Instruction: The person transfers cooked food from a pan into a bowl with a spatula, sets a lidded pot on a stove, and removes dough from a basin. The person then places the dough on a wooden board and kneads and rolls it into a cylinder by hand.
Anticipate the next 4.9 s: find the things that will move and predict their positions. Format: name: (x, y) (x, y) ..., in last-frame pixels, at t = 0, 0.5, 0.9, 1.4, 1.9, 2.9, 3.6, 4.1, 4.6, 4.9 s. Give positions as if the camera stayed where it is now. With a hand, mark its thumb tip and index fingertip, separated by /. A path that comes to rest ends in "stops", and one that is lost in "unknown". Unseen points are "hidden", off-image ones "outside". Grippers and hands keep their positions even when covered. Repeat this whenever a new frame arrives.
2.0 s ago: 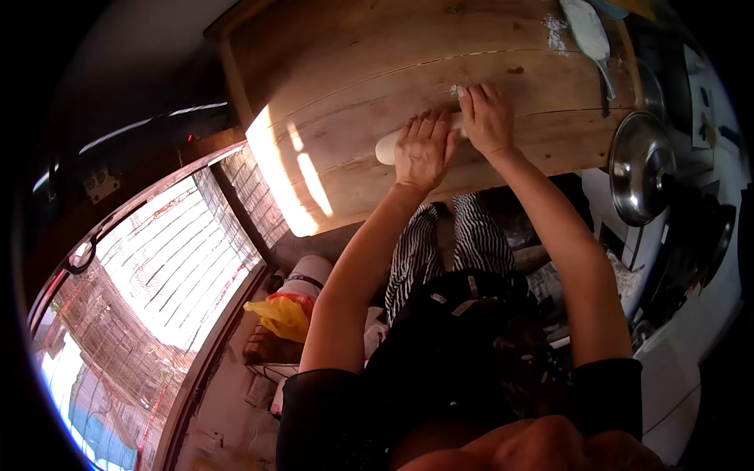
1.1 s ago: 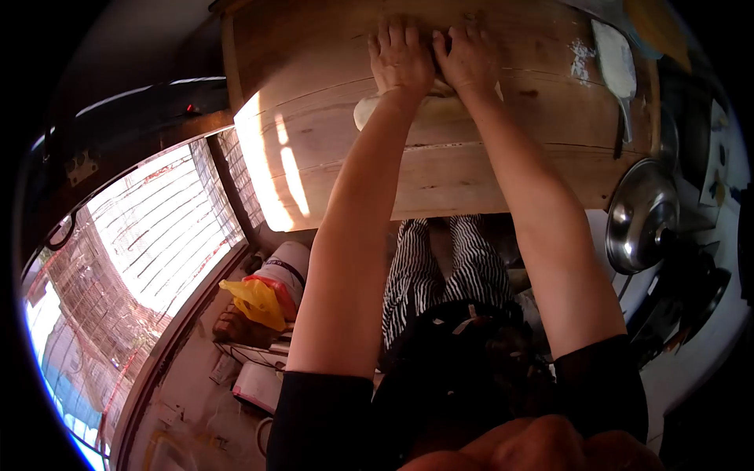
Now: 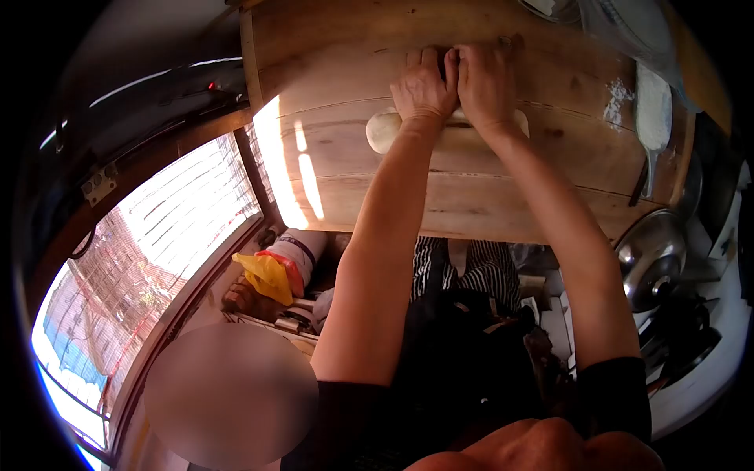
pale dough log: (448, 127) (444, 180) (434, 142) (437, 123) (429, 147) (411, 176) (415, 124) (418, 169) (418, 124) (429, 121)
left hand: (450, 56)/(436, 61) (433, 179)/(425, 167) (417, 94)/(404, 98) (375, 55)/(361, 51) (394, 125)/(385, 125) (401, 180)/(392, 163) (395, 58)/(389, 49) (415, 187)/(410, 156) (419, 76)/(414, 67) (418, 60)/(416, 50)
right hand: (459, 57)/(459, 54) (439, 183)/(448, 173) (419, 91)/(430, 95) (414, 69)/(432, 62) (399, 127)/(412, 128) (405, 163)/(412, 158) (403, 57)/(422, 74) (435, 160)/(447, 162) (433, 55)/(454, 61) (434, 43)/(455, 50)

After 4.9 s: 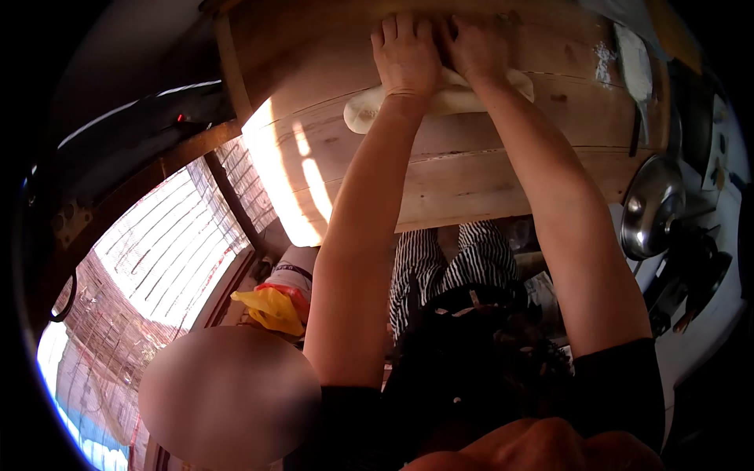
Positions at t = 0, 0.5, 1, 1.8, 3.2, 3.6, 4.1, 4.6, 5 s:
pale dough log: (441, 97) (447, 133) (448, 92) (458, 120) (439, 136) (435, 158) (426, 120) (437, 154) (434, 136)
left hand: (424, 36)/(421, 27) (468, 120)/(456, 102) (447, 36)/(442, 33) (488, 113)/(477, 100) (437, 134)/(427, 141) (436, 152)/(431, 149) (414, 61)/(408, 48) (459, 142)/(451, 132) (451, 108)/(448, 98)
right hand: (436, 20)/(453, 27) (497, 97)/(501, 98) (494, 23)/(502, 28) (507, 88)/(509, 91) (449, 98)/(457, 106) (446, 131)/(454, 133) (426, 54)/(432, 52) (476, 103)/(475, 108) (461, 78)/(471, 80)

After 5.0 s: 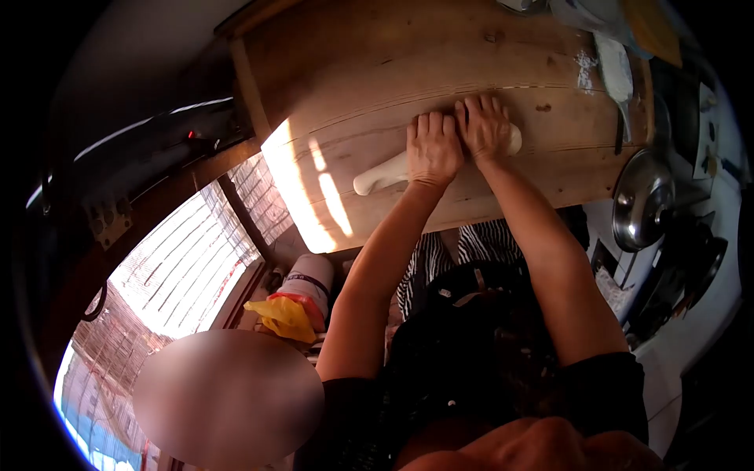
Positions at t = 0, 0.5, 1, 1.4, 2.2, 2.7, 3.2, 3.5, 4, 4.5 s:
pale dough log: (438, 157) (434, 135) (447, 168) (440, 129) (462, 167) (453, 140) (453, 156) (448, 158) (432, 125) (444, 177)
left hand: (452, 132)/(449, 123) (436, 80)/(433, 71) (481, 164)/(480, 156) (453, 75)/(445, 67) (486, 150)/(476, 148) (472, 97)/(458, 93) (423, 122)/(419, 128) (437, 144)/(425, 145) (404, 65)/(389, 71) (405, 169)/(399, 166)
right hand: (460, 104)/(468, 105) (445, 55)/(458, 63) (493, 136)/(498, 139) (469, 58)/(476, 67) (492, 150)/(496, 147) (473, 90)/(475, 87) (458, 131)/(466, 125) (448, 141)/(456, 138) (421, 68)/(431, 75) (437, 177)/(440, 163)

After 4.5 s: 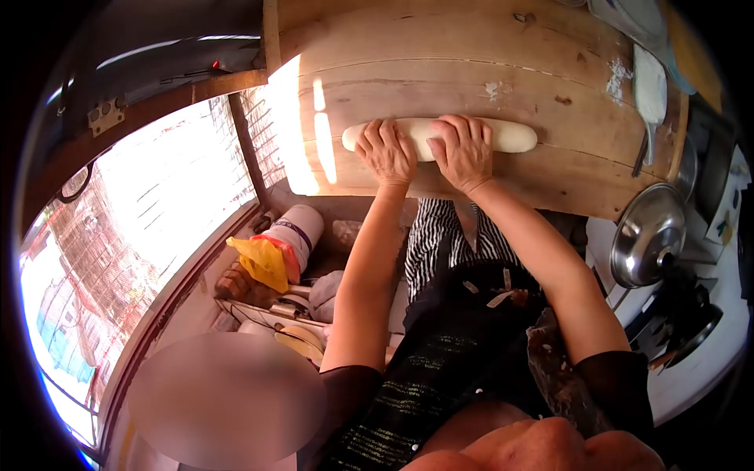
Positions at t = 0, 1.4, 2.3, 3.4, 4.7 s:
pale dough log: (438, 138) (510, 156) (480, 98) (406, 86) (440, 126)
left hand: (400, 120)/(394, 117) (497, 130)/(490, 132) (457, 62)/(450, 71) (364, 61)/(360, 64) (452, 143)/(459, 112)
right hand: (429, 135)/(436, 121) (520, 132)/(525, 134) (483, 58)/(487, 67) (389, 58)/(397, 56) (518, 138)/(514, 130)

